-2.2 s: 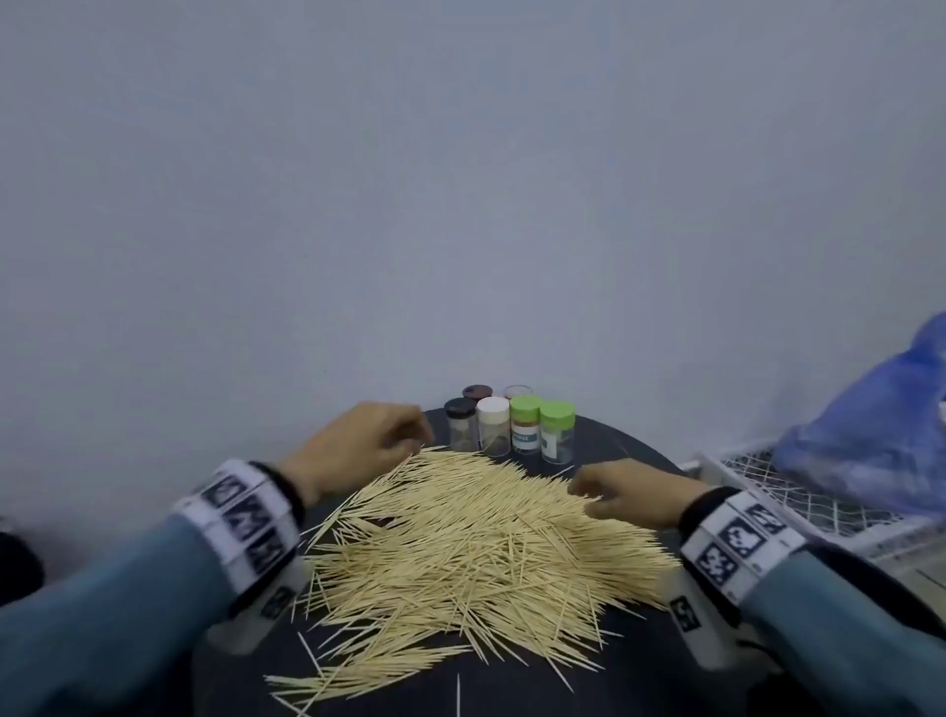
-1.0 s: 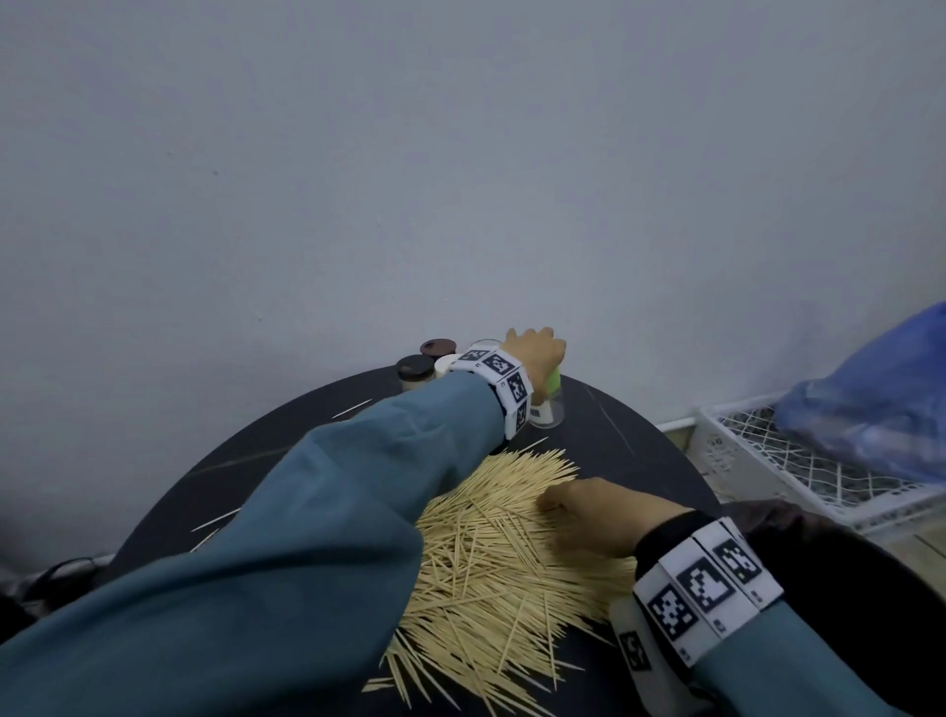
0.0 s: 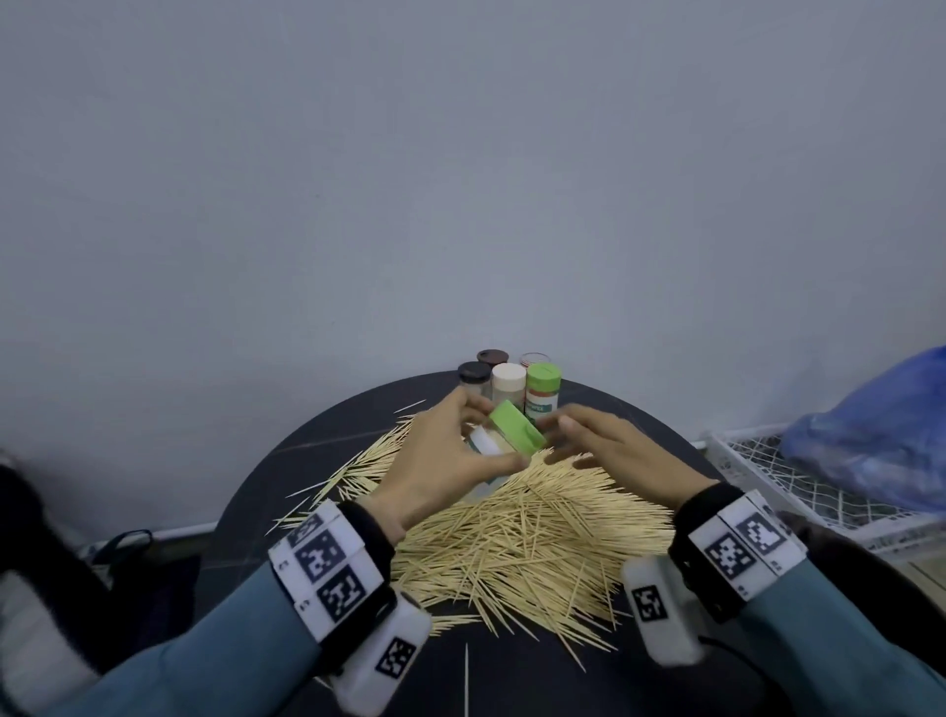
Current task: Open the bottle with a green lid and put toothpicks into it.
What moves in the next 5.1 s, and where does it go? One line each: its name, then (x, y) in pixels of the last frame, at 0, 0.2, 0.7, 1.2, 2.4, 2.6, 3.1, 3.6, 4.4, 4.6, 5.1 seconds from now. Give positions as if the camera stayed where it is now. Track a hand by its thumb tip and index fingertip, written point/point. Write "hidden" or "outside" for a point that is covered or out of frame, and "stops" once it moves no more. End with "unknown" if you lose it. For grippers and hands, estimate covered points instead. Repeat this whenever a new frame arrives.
clear plastic bottle with white and teal label: (489, 451) (476, 454) (485, 440) (491, 449) (460, 454) (459, 454) (451, 457) (443, 461) (456, 474) stops
green bottle lid: (517, 429) (507, 437) (539, 404) (671, 470) hidden hidden hidden hidden hidden hidden hidden
small bunch of toothpicks: hidden hidden hidden hidden hidden hidden (546, 455) (521, 427) (483, 462) stops
left hand: (531, 460)/(499, 405) (524, 470)/(494, 422) (512, 442)/(492, 401) (513, 447)/(497, 405) (489, 456)/(475, 414) (489, 457)/(475, 416) (484, 456)/(470, 416) (473, 461)/(457, 423) (483, 485)/(476, 440) stops
right hand: (555, 418)/(531, 423) (505, 420)/(490, 419) (529, 409)/(531, 383) (678, 480)/(663, 447) (561, 481)/(553, 466) (558, 473)/(549, 462) (554, 465)/(567, 468) (519, 443)/(527, 455) (487, 463)/(499, 473) (476, 465)/(474, 459) (480, 451)/(475, 441)

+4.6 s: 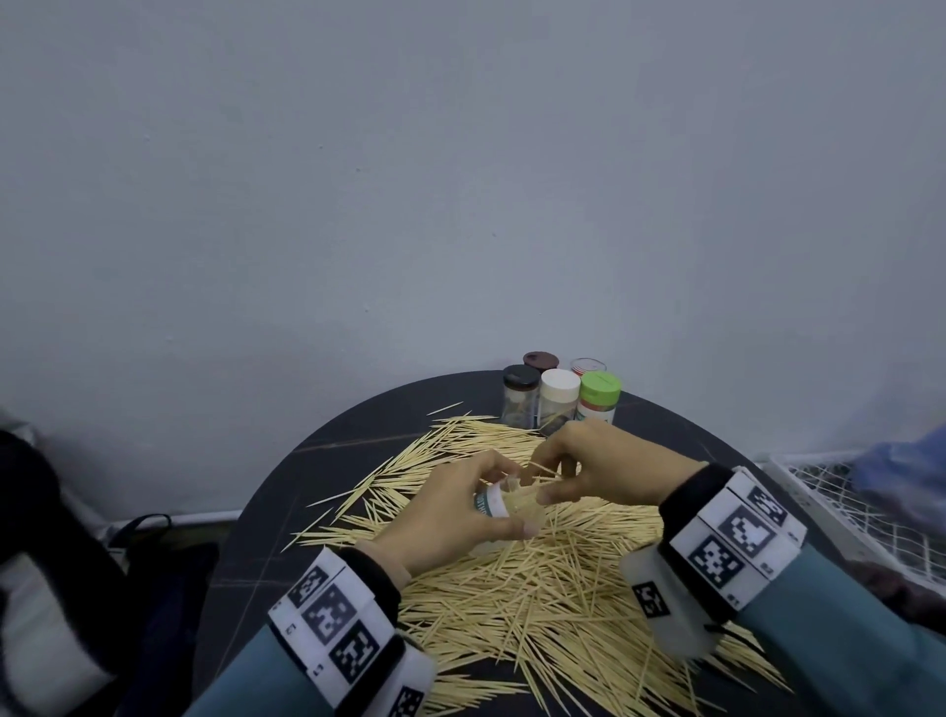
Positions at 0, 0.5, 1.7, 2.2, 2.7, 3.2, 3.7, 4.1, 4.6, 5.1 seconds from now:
clear plastic bottle with white and teal label: (506, 507) (505, 510) (512, 487) (503, 478) (497, 475) (496, 479) stops
small bunch of toothpicks: (525, 495) (529, 492) (523, 457) (514, 447) hidden hidden hidden hidden hidden hidden
small bunch of toothpicks: hidden hidden hidden hidden hidden hidden hidden hidden (558, 521) (578, 445)
left hand: (543, 525)/(530, 464) (545, 519)/(530, 463) (532, 463)/(520, 427) (524, 456)/(511, 420) (519, 453)/(503, 416) (520, 459)/(501, 421) stops
right hand: (528, 494)/(524, 485) (535, 478)/(528, 465) (526, 395)/(524, 383) (526, 410)/(519, 398) (543, 480)/(536, 459) (561, 588)/(563, 534) (544, 566)/(539, 540) (544, 567)/(562, 558) (543, 525)/(553, 538) (558, 423)/(550, 429)

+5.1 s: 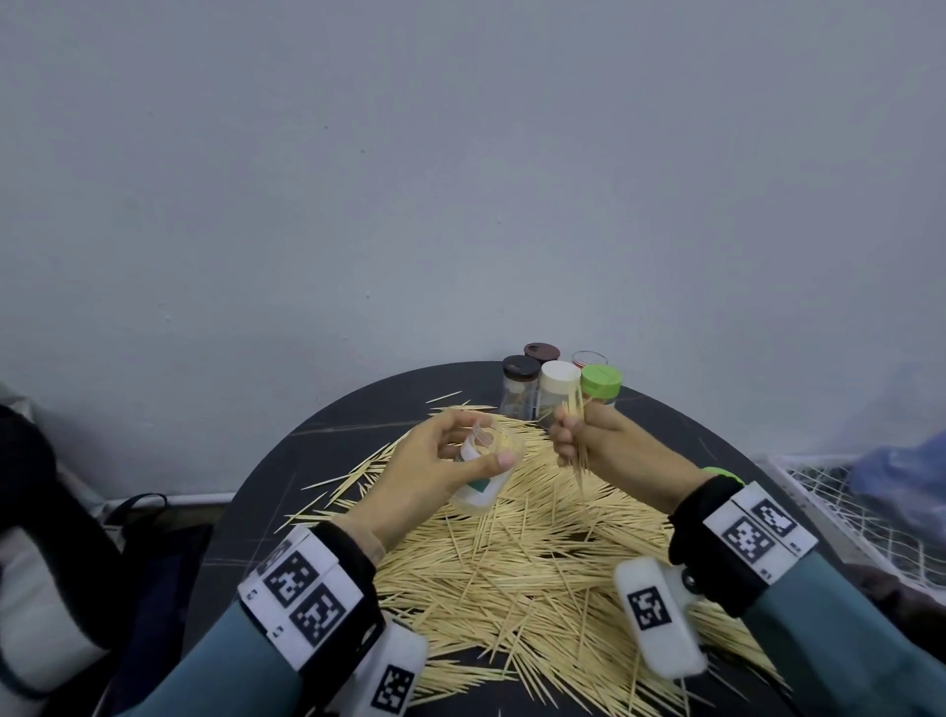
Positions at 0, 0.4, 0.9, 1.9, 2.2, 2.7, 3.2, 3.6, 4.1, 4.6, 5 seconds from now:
clear plastic bottle with white and teal label: (485, 469) (511, 498) (506, 477) (489, 472) (488, 473) (488, 475) (486, 473) (480, 467) (493, 489) (514, 496) (506, 481)
small bunch of toothpicks: (576, 436) (573, 384) (515, 446) hidden hidden hidden hidden hidden hidden hidden hidden
small bunch of toothpicks: hidden hidden hidden hidden hidden hidden (563, 529) (584, 492) (608, 367) (552, 408) (522, 439)
left hand: (514, 449)/(497, 411) (545, 492)/(535, 442) (531, 457)/(526, 415) (516, 450)/(496, 408) (516, 453)/(498, 413) (518, 451)/(499, 413) (517, 451)/(499, 412) (513, 445)/(494, 405) (529, 475)/(513, 427) (540, 475)/(531, 431) (531, 459)/(520, 414)
right hand: (556, 414)/(549, 419) (562, 367)/(552, 367) (525, 400)/(494, 418) (549, 592)/(536, 527) (540, 580)/(536, 541) (538, 558)/(540, 539) (550, 524)/(550, 519) (548, 468)/(549, 489) (597, 344)/(588, 346) (542, 390)/(515, 393) (524, 411)/(489, 410)

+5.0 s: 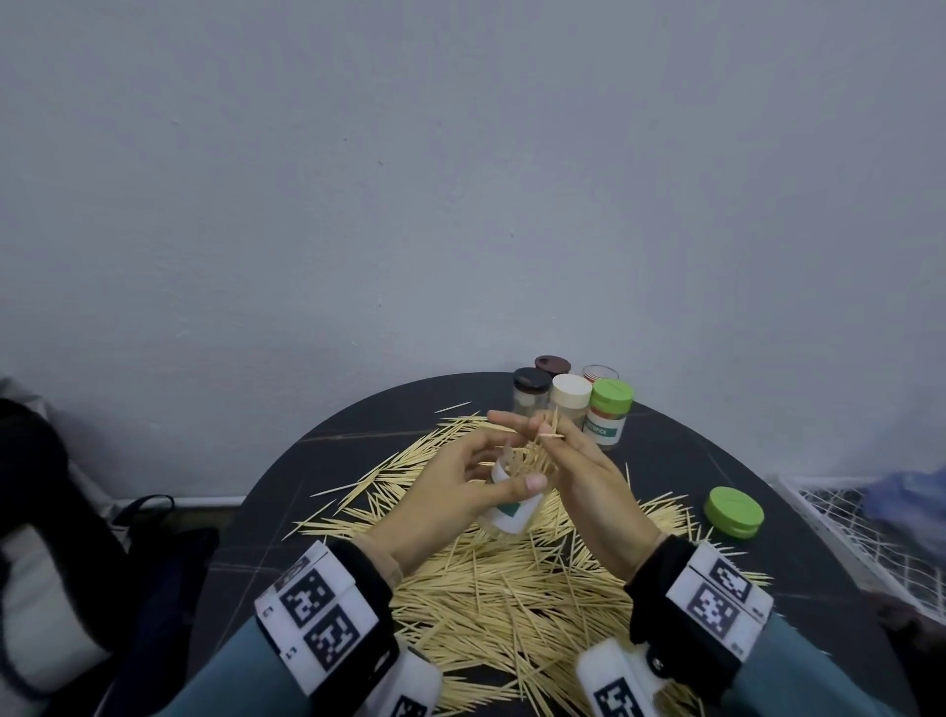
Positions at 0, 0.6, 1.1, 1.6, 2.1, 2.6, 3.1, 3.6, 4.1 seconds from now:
clear plastic bottle with white and teal label: (517, 495) (515, 496) (497, 468) (496, 480) (490, 474) (477, 459) (473, 457) (471, 455) (461, 441)
left hand: (543, 474)/(532, 428) (540, 477)/(527, 428) (539, 487)/(523, 428) (541, 506)/(527, 444) (530, 490)/(515, 434) (515, 471)/(496, 417) (511, 469)/(492, 418) (510, 469)/(492, 418) (499, 444)/(476, 397)
right hand: (537, 425)/(501, 423) (533, 434)/(505, 451) (524, 458)/(513, 451) (513, 474)/(514, 480) (543, 460)/(530, 445) (540, 516)/(524, 492) (533, 513)/(528, 502) (537, 488)/(531, 484) (538, 450)/(541, 467)

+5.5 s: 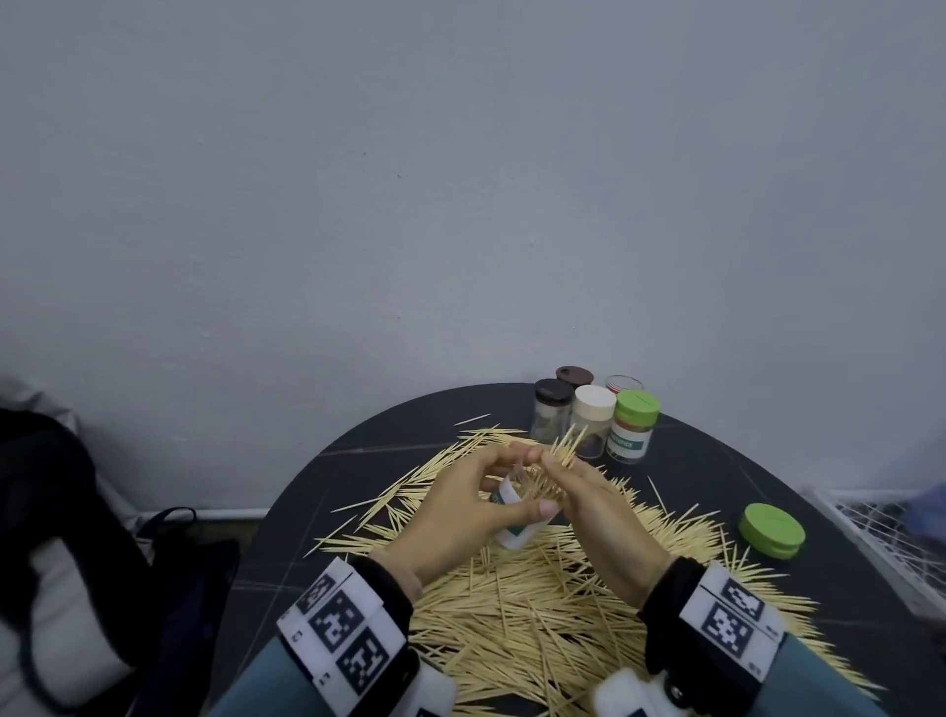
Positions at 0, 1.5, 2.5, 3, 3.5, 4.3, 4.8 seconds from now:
clear plastic bottle with white and teal label: (520, 512) (514, 493) (490, 468) (488, 470) (483, 451) (525, 514) (524, 504)
small bunch of toothpicks: (553, 463) (525, 467) hidden hidden hidden hidden hidden
left hand: (556, 497)/(542, 442) (548, 483)/(528, 435) (522, 456)/(500, 412) (520, 459)/(499, 415) (517, 442)/(492, 400) (560, 506)/(547, 448) (552, 485)/(541, 436)
right hand: (534, 452)/(508, 448) (556, 451)/(538, 445) (511, 554)/(508, 528) (530, 533)/(528, 537) (541, 459)/(546, 474) (564, 420)/(538, 425) (536, 441)/(509, 434)

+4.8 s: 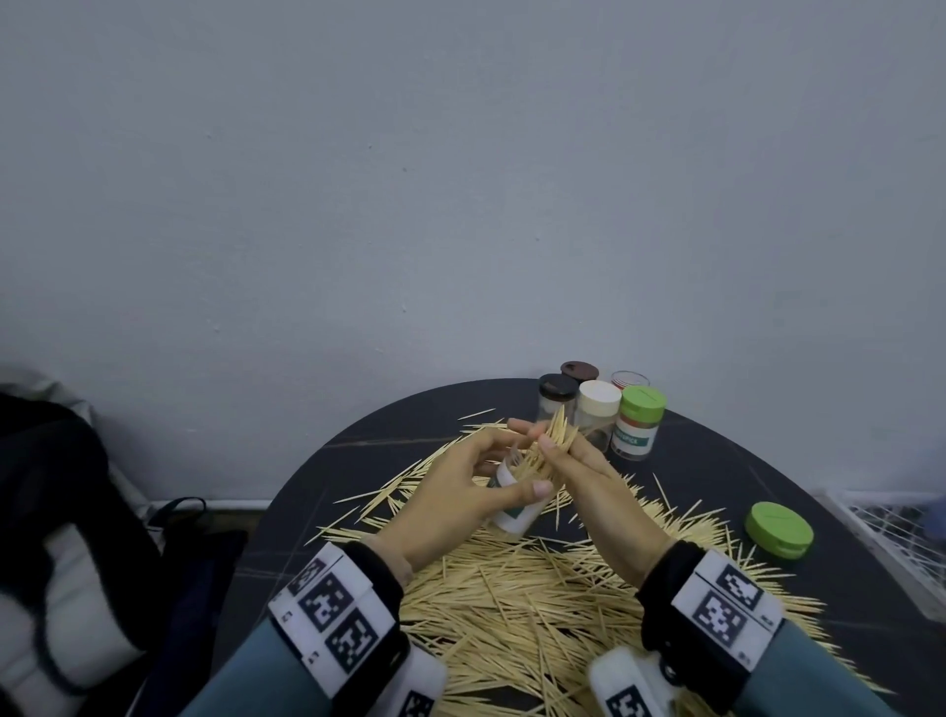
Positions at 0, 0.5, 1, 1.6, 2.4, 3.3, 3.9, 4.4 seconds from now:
clear plastic bottle with white and teal label: (522, 497) (527, 507) (523, 493) (500, 474) (504, 471) (502, 475) (471, 450) (464, 435)
small bunch of toothpicks: (548, 448) (541, 477) (536, 471) hidden hidden hidden hidden hidden
left hand: (551, 479)/(541, 430) (555, 497)/(547, 452) (550, 477)/(540, 431) (534, 466)/(516, 420) (544, 487)/(528, 432) (547, 491)/(533, 434) (505, 447)/(488, 401) (491, 430)/(473, 387)
right hand: (536, 434)/(509, 427) (543, 428)/(504, 439) (549, 437)/(525, 460) (535, 457)/(534, 451) (535, 471)/(539, 451) (526, 475)/(529, 479) (537, 516)/(519, 478) (519, 518)/(507, 489)

